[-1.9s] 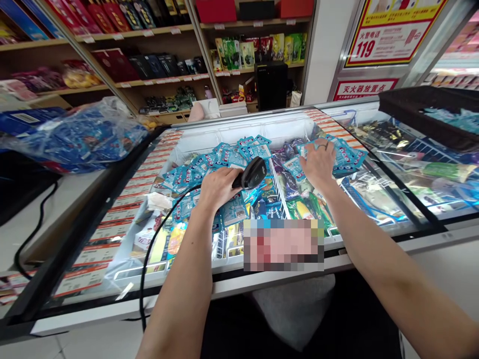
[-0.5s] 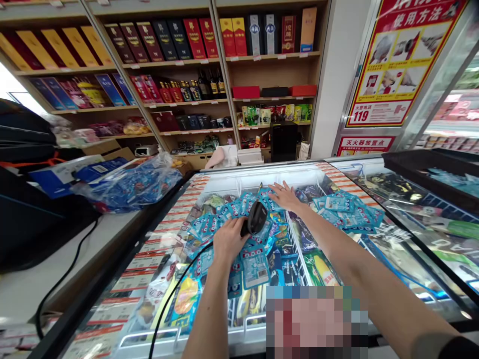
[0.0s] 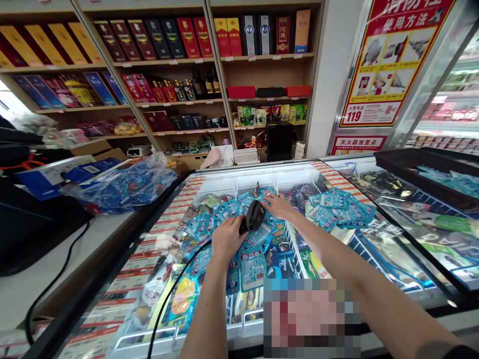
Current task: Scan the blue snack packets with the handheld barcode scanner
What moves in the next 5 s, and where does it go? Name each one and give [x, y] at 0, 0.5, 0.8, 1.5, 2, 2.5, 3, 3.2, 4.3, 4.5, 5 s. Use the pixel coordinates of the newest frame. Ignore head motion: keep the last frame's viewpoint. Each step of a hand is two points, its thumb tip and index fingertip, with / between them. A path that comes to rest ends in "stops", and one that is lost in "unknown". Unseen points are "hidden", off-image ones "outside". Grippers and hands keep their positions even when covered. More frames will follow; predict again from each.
black handheld barcode scanner: [251, 218] [255, 219] [257, 218] [271, 224] [274, 226] [278, 229] [279, 231] [279, 230] [273, 223] [272, 220] [264, 218]
blue snack packet: [267, 197] [283, 221] [288, 219] [303, 210] [303, 211] [304, 212] [305, 211] [305, 211] [322, 207] [322, 205] [328, 201]
left hand: [246, 229]/[245, 218] [249, 229]/[248, 217] [251, 229]/[250, 217] [262, 234]/[264, 222] [266, 235]/[267, 223] [270, 238]/[271, 227] [271, 239]/[272, 228] [272, 239]/[273, 227] [266, 234]/[266, 222] [266, 231]/[265, 219] [259, 229]/[257, 218]
right hand: [261, 202]/[262, 199] [290, 207]/[289, 200] [287, 229]/[292, 210] [312, 207]/[312, 199] [304, 217]/[307, 201] [309, 213]/[305, 202] [310, 211]/[307, 202] [310, 212]/[307, 202] [325, 208]/[320, 203] [316, 213]/[315, 208] [323, 210]/[320, 205]

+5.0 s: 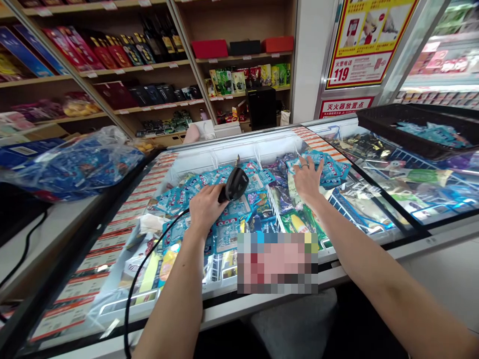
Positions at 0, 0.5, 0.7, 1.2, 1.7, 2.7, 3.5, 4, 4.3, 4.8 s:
black handheld barcode scanner: [233, 186] [234, 189] [234, 190] [235, 190] [238, 192] [245, 195] [241, 193] [241, 193] [240, 192] [233, 189]
blue snack packet: [265, 177] [265, 177] [268, 179] [273, 179] [278, 171] [276, 170] [288, 166] [293, 161] [289, 164] [286, 165]
left hand: [228, 197]/[226, 187] [228, 200]/[226, 189] [228, 200]/[227, 190] [229, 200]/[228, 190] [230, 203]/[230, 192] [237, 205]/[237, 194] [234, 204]/[234, 193] [233, 204]/[233, 192] [232, 203]/[232, 192] [227, 202]/[226, 190]
right hand: [295, 173]/[293, 169] [273, 185]/[271, 185] [273, 184]/[273, 180] [272, 186]/[278, 172] [287, 173]/[286, 164] [286, 172]/[288, 166] [294, 168]/[292, 164] [286, 174]/[290, 171] [285, 177]/[287, 172] [267, 193]/[259, 181]

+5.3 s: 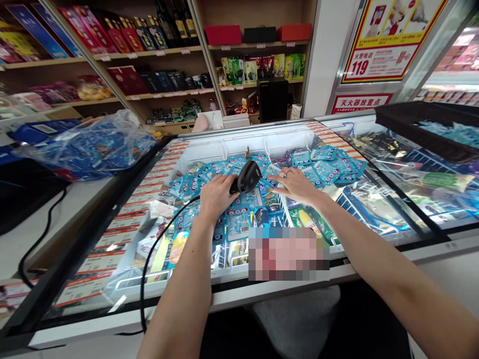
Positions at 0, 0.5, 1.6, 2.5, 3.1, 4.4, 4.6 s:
black handheld barcode scanner: [245, 178] [246, 179] [252, 184] [255, 185] [254, 184] [243, 180] [244, 179]
blue snack packet: [272, 173] [274, 174] [285, 161] [284, 163] [288, 162] [298, 163] [298, 163]
left hand: [238, 191]/[237, 178] [238, 191]/[238, 179] [244, 193]/[245, 183] [246, 194]/[247, 184] [246, 194]/[246, 183] [236, 192]/[235, 179] [236, 191]/[236, 179]
right hand: [273, 190]/[271, 177] [271, 184]/[283, 166] [293, 164]/[295, 159] [292, 165]/[293, 160] [299, 162]/[300, 154] [281, 180]/[274, 172] [274, 188]/[267, 178]

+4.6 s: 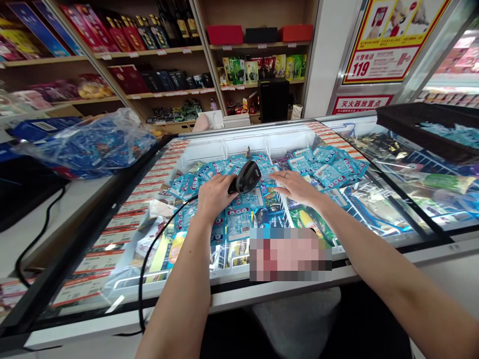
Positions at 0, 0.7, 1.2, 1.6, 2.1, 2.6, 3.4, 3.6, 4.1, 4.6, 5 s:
black handheld barcode scanner: [245, 178] [247, 180] [248, 180] [248, 181] [253, 184] [256, 186] [257, 187] [252, 183] [245, 178] [235, 174] [235, 173]
blue snack packet: [269, 175] [285, 175] [283, 172] [284, 170] [287, 165] [287, 167] [288, 166] [295, 163] [299, 164] [294, 161] hidden
left hand: [237, 191]/[236, 178] [237, 192]/[238, 180] [240, 192]/[239, 180] [240, 192]/[240, 180] [244, 193]/[245, 183] [247, 195]/[248, 184] [248, 195]/[250, 185] [244, 193]/[245, 182] [238, 190]/[237, 178] [232, 186]/[227, 176] [232, 185]/[228, 176]
right hand: [275, 188]/[268, 177] [278, 182]/[293, 167] [287, 178]/[290, 168] [283, 178]/[291, 164] [296, 166]/[295, 157] [296, 166]/[295, 158] [298, 165]/[297, 158] [305, 164]/[302, 155] [301, 169]/[299, 165] [294, 171]/[290, 166] [274, 181]/[266, 174]

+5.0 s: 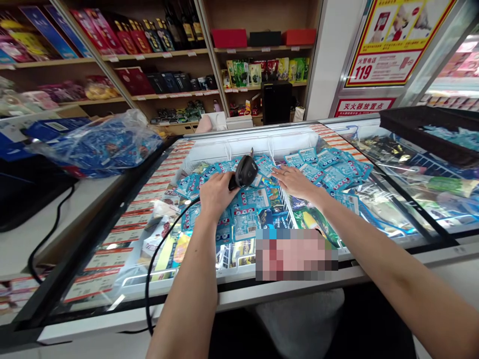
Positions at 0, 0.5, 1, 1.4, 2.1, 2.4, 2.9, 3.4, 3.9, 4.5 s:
black handheld barcode scanner: [242, 174] [244, 174] [250, 177] [258, 183] [266, 186] [266, 186] [266, 185] [252, 180] [248, 177] [241, 175]
blue snack packet: [267, 170] [280, 173] [284, 173] [292, 168] [293, 167] [293, 168] [293, 168] [312, 165] stops
left hand: [239, 186]/[234, 177] [240, 186]/[237, 177] [244, 189]/[243, 178] [251, 193]/[251, 183] [257, 196]/[257, 185] [257, 196]/[257, 186] [257, 195]/[257, 185] [246, 190]/[244, 179] [243, 188]/[240, 178] [239, 187]/[234, 177]
right hand: [280, 181]/[272, 175] [281, 174]/[282, 165] [291, 165]/[295, 166] [304, 168]/[305, 171] [302, 168]/[303, 170] [302, 169]/[304, 171] [302, 168]/[304, 170] [317, 169]/[323, 157] [304, 174]/[305, 165] [273, 191]/[275, 191]

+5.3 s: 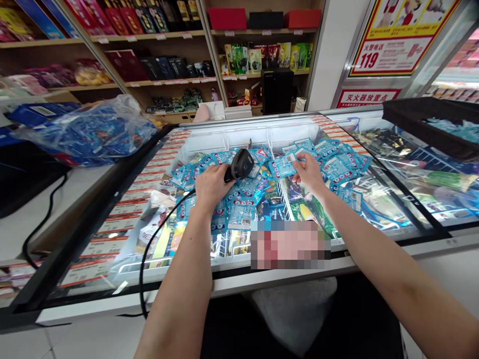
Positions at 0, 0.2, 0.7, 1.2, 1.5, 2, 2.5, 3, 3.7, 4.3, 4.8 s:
black handheld barcode scanner: [238, 167] [239, 167] [243, 169] [246, 169] [255, 176] [259, 179] [260, 179] [249, 170] [229, 165] [226, 165] [230, 166]
blue snack packet: [284, 167] [284, 168] [295, 160] [291, 162] [291, 164] [290, 164] [290, 163] [309, 152] [304, 148] stops
blue snack packet: hidden hidden hidden hidden hidden hidden hidden hidden [258, 184] [258, 184] [274, 180]
left hand: [235, 179]/[230, 169] [235, 179]/[231, 169] [237, 180]/[234, 170] [241, 180]/[238, 169] [246, 186]/[247, 175] [251, 187]/[250, 177] [252, 188]/[253, 177] [242, 180]/[240, 169] [226, 177]/[221, 165] stops
right hand: [291, 162]/[294, 159] [290, 167]/[296, 158] [304, 152]/[301, 152] [292, 168]/[300, 153] [297, 161]/[298, 155] [298, 161]/[299, 155] [297, 161]/[300, 155] [312, 156]/[314, 148] [294, 163]/[290, 156] [268, 192]/[261, 189] [273, 187]/[280, 173]

